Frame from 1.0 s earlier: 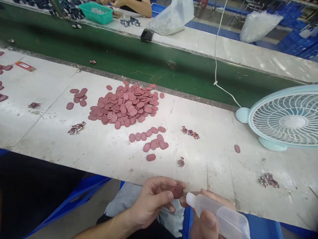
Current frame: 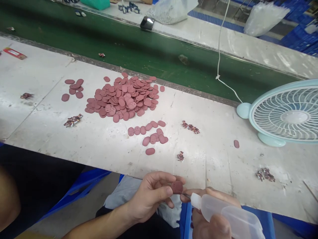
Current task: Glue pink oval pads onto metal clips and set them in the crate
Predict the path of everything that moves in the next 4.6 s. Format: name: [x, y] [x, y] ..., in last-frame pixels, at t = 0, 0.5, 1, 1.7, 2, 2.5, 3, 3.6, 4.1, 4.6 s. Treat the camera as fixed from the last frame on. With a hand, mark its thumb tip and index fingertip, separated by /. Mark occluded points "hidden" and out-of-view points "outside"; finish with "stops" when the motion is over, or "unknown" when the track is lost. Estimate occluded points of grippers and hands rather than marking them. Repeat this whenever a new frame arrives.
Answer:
clear plastic glue bottle: [227, 215] [224, 216] [223, 171] [224, 167] stops
pink oval pad: [176, 187] [177, 187] [171, 182] [163, 174] [166, 177] [171, 185] [171, 185] [174, 187] [235, 230] [208, 227]
small metal clip: [180, 156] [180, 156] [180, 156] [184, 161] [181, 187] [176, 185] [175, 185] [177, 186] [240, 236] [209, 230]
left hand: [174, 191]/[176, 182] [174, 190]/[176, 181] [168, 184]/[169, 178] [161, 177]/[161, 171] [164, 183]/[165, 174] [169, 193]/[169, 188] [168, 189]/[168, 191] [172, 192]/[172, 191] [170, 187]/[178, 188] [169, 182]/[176, 182]
right hand: [219, 208]/[211, 192] [215, 210]/[210, 191] [236, 170]/[228, 163] [180, 160]/[183, 161] [183, 190]/[182, 181] [176, 190]/[174, 180] [176, 184]/[174, 178] [178, 184]/[177, 180] outside/[243, 231] [209, 226]/[213, 224]

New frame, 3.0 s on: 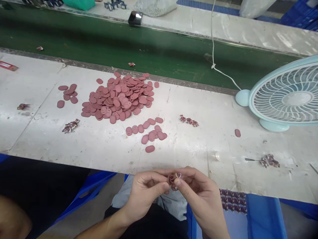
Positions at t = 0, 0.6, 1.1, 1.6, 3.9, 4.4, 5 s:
clear plastic glue bottle: [226, 157] [226, 157] [226, 157] [226, 157] hidden hidden [184, 164]
pink oval pad: [172, 180] [174, 181] [241, 218] [216, 217] hidden hidden hidden
small metal clip: [176, 180] [179, 181] [253, 223] [221, 220] hidden hidden hidden
left hand: [169, 185]/[169, 186] [173, 187]/[173, 186] [171, 182]/[179, 182] [170, 177]/[178, 176] unknown
right hand: [176, 178]/[173, 173] [179, 178]/[177, 174] [247, 226]/[249, 218] [216, 216]/[221, 214] unknown

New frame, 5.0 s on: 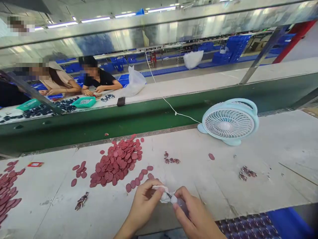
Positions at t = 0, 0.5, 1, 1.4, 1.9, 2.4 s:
clear plastic glue bottle: [181, 204] [190, 214] [190, 218] [193, 227] [206, 237] outside
white tissue: [163, 194] [167, 204] [169, 204] [172, 210] [166, 197] outside
left hand: [164, 187]/[166, 188] [166, 196]/[167, 195] [162, 207]/[167, 206] [165, 213]/[172, 212] [155, 191]/[157, 195] [179, 213]/[180, 216]
right hand: [175, 202]/[174, 202] [180, 210]/[180, 209] [185, 216]/[186, 217] [189, 222]/[191, 227] unknown

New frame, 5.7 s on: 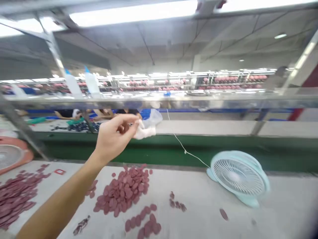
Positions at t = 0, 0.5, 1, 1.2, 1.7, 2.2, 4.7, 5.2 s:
clear plastic glue bottle: hidden hidden hidden outside outside [200, 237] hidden outside
bunch of metal clips: [178, 205] [178, 205] [178, 205] [178, 205] [178, 205] [175, 202] [168, 238] [168, 238]
white tissue: [145, 131] [137, 94] hidden hidden hidden hidden hidden hidden
left hand: [135, 124]/[135, 121] [141, 88]/[140, 87] [150, 220]/[152, 221] [155, 231]/[156, 226] [153, 229]/[157, 223] [171, 187]/[173, 183] outside outside

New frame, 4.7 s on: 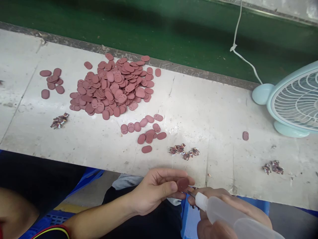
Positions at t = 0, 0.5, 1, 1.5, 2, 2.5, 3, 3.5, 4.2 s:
clear plastic glue bottle: hidden [238, 222] [236, 225] [224, 157] [227, 157] [230, 157] stops
pink oval pad: [182, 184] [183, 184] [183, 183] [182, 184] [165, 168] [175, 179] [182, 186] [184, 185] [186, 185]
small metal clip: [194, 152] [194, 152] [194, 152] [194, 152] [194, 152] [206, 180] [190, 185] [189, 184] [192, 185]
left hand: [179, 186]/[187, 175] [178, 184]/[186, 174] [179, 185]/[187, 174] [177, 185]/[188, 174] [160, 168]/[169, 159] [173, 181]/[179, 169] [179, 191]/[185, 175] [180, 187]/[182, 190] [183, 188]/[183, 197]

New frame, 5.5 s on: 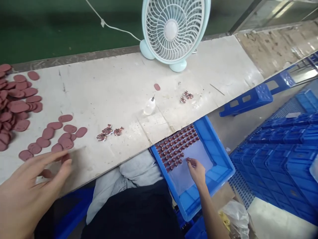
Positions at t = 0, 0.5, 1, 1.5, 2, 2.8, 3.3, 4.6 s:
clear plastic glue bottle: [149, 107] [149, 107] [149, 107] [151, 109] [141, 163] [136, 164] [134, 167] hidden
pink oval pad: [189, 161] [185, 154] hidden hidden hidden hidden hidden hidden
pink oval pad: hidden hidden hidden [97, 173] [98, 172] [92, 173] [94, 173] [77, 175]
small metal clip: [192, 162] [187, 155] hidden hidden hidden hidden hidden hidden
right hand: [188, 160]/[189, 159] [184, 154]/[186, 152] [189, 147]/[189, 146] [146, 99]/[136, 103] [99, 172]/[111, 157] [96, 171]/[104, 157] [90, 177]/[100, 160] [110, 136]/[115, 131]

